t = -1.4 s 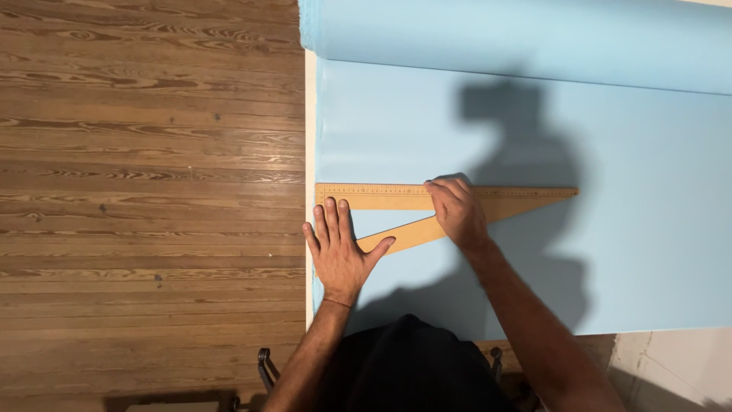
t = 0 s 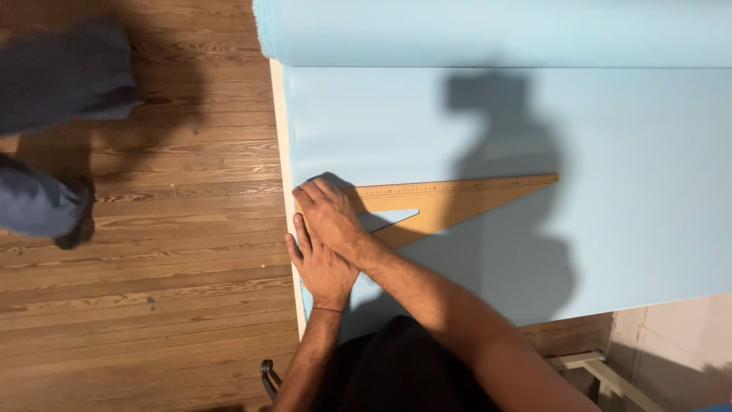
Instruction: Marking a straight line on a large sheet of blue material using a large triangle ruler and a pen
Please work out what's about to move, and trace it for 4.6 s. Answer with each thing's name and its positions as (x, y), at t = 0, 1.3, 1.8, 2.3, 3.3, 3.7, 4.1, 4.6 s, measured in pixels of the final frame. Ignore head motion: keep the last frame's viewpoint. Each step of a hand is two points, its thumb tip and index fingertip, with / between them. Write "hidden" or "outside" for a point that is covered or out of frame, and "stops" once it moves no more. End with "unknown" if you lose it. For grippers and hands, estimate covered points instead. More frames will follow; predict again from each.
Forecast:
large wooden triangle ruler: (426, 204) (464, 211) (484, 208) (513, 199) (500, 198) (471, 196) (474, 201) (503, 201)
small red marking chalk: (296, 189) (568, 182) (623, 196) (607, 169) (556, 167) (596, 163) (634, 160) (681, 155)
left hand: (355, 241)/(326, 214) (429, 246)/(379, 212) (446, 248)/(398, 213) (468, 237)/(420, 202) (465, 231)/(415, 200) (457, 233)/(408, 203) (461, 235)/(412, 204) (473, 242)/(431, 207)
right hand: (302, 204)/(296, 194) (577, 186)/(565, 182) (627, 202)/(624, 198) (612, 171)/(608, 168) (560, 167)/(555, 168) (460, 178)/(456, 178) (462, 180)/(459, 180) (682, 157)/(675, 156)

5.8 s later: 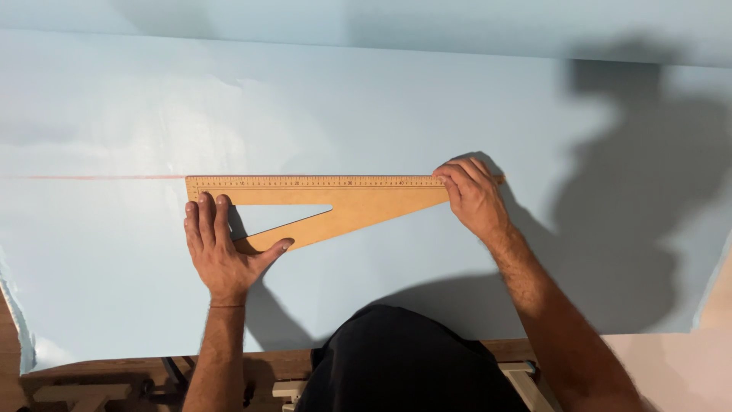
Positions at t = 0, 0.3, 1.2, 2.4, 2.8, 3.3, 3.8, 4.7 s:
large wooden triangle ruler: (340, 201) (337, 202) (334, 202) (333, 195) (335, 192) (362, 204) (380, 198) (375, 202)
small red marking chalk: (436, 174) (431, 171) (424, 173) hidden (550, 202) (515, 229) (530, 186) (496, 180)
left hand: (293, 239)/(222, 196) (293, 242)/(220, 195) (289, 241)/(218, 196) (286, 240)/(216, 197) (284, 238)/(215, 194) (311, 248)/(247, 200) (334, 243)/(271, 198) (332, 245)/(265, 200)
right hand: (441, 174)/(438, 174) (435, 172)/(435, 171) (428, 172)/(425, 171) (415, 175)/(405, 172) (548, 209)/(546, 204) (516, 234)/(520, 228) (531, 192)/(529, 188) (501, 182)/(496, 180)

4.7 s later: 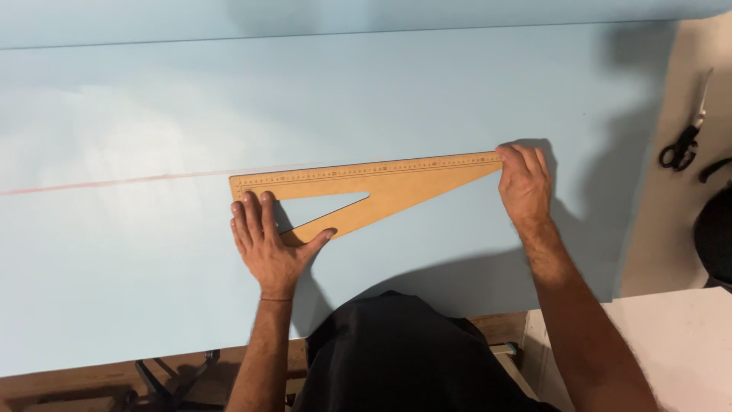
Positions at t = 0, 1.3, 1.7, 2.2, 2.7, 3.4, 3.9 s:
small red marking chalk: (499, 151) (409, 187) (393, 162) (379, 162) (288, 172) (502, 151) (563, 218)
left hand: (336, 232)/(266, 193) (325, 238)/(254, 201) (327, 235)/(254, 198) (324, 236)/(253, 199) (326, 239)/(254, 202) (334, 240)/(266, 202) (335, 238)/(268, 196)
right hand: (504, 153)/(499, 151) (407, 196)/(400, 188) (400, 163)/(394, 160) (384, 164)/(377, 163) (303, 180)/(294, 176) (513, 158)/(505, 153) (567, 221)/(565, 217)

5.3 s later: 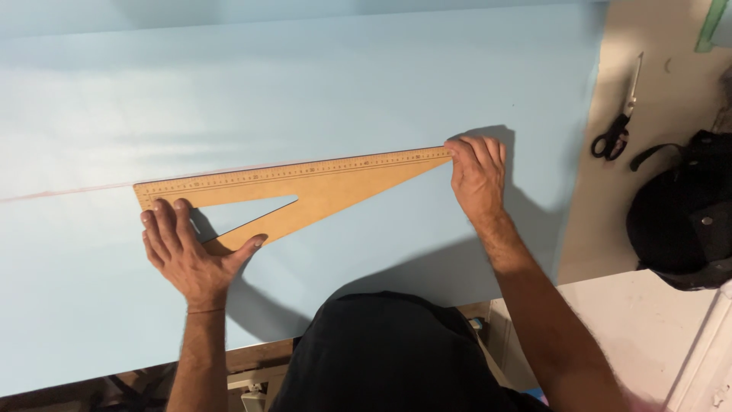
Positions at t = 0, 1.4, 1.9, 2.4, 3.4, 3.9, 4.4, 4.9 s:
large wooden triangle ruler: (304, 189) (389, 167) (438, 151) (438, 145) (442, 146) (444, 146) (443, 149) (442, 152)
small red marking chalk: (447, 144) (676, 172) (666, 137) (611, 95) (598, 102) (597, 99) (453, 117) (333, 133)
left hand: (266, 238)/(181, 199) (342, 224)/(265, 175) (392, 200)/(313, 163) (393, 195)/(312, 159) (393, 197)/(311, 159) stops
right hand: (453, 147)/(446, 145) (677, 179)/(677, 174) (674, 141)/(672, 136) (623, 97)/(612, 95) (612, 103)/(599, 103) (608, 99)/(597, 100) (492, 125)/(474, 116) (354, 141)/(333, 134)

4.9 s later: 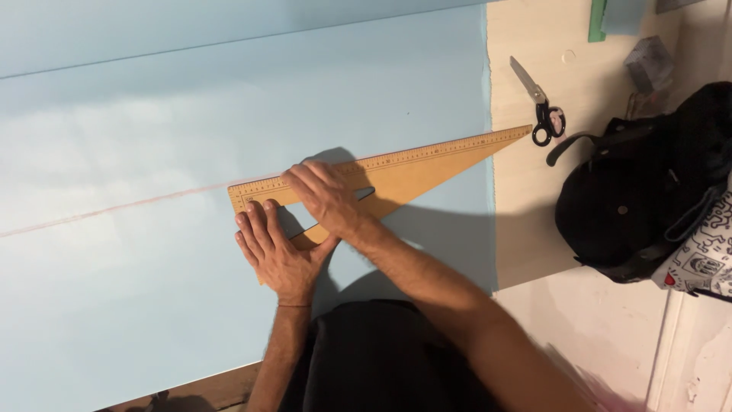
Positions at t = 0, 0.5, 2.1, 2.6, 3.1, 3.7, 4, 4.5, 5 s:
large wooden triangle ruler: (381, 182) (381, 182) (313, 407) (299, 402) (364, 302) (398, 295) (394, 289) (393, 290) (397, 294)
small red marking chalk: (285, 174) hidden hidden hidden hidden hidden hidden (448, 366) (457, 376)
left hand: (343, 227)/(268, 202) (345, 227)/(267, 202) outside outside (296, 410)/(217, 392) (396, 264)/(368, 201) (398, 245)/(372, 184) (400, 261)/(378, 204) (413, 276)/(389, 221)
right hand: (304, 180)/(286, 175) (475, 148)/(458, 140) unknown

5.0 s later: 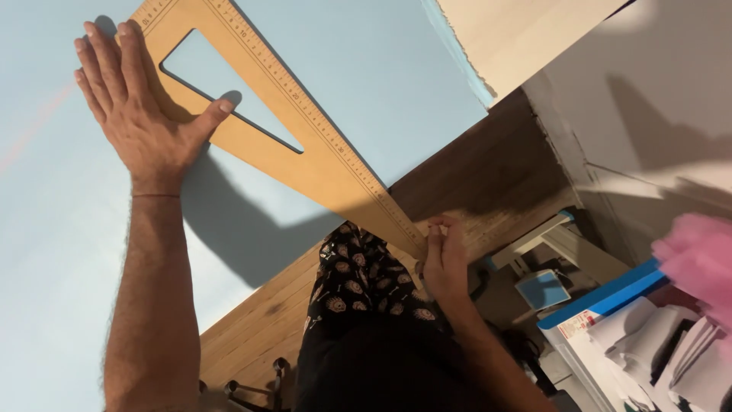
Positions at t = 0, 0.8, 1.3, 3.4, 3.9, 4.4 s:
large wooden triangle ruler: (315, 158) (350, 202) (291, 190) (302, 193) (193, 265) (286, 146)
small red marking chalk: (439, 227) (457, 264) hidden (469, 244) (469, 206) (478, 215)
left hand: (236, 100)/(123, 26) (241, 278)/(211, 208) (185, 268)/(169, 225) (204, 255)/(194, 253) (123, 220)/(93, 200) (373, 117)/(382, 122)
right hand: (435, 228)/(431, 227) (457, 269)/(460, 261) (383, 228)/(384, 224) (469, 241)/(466, 237) (466, 218)/(469, 206) (479, 219)/(481, 210)

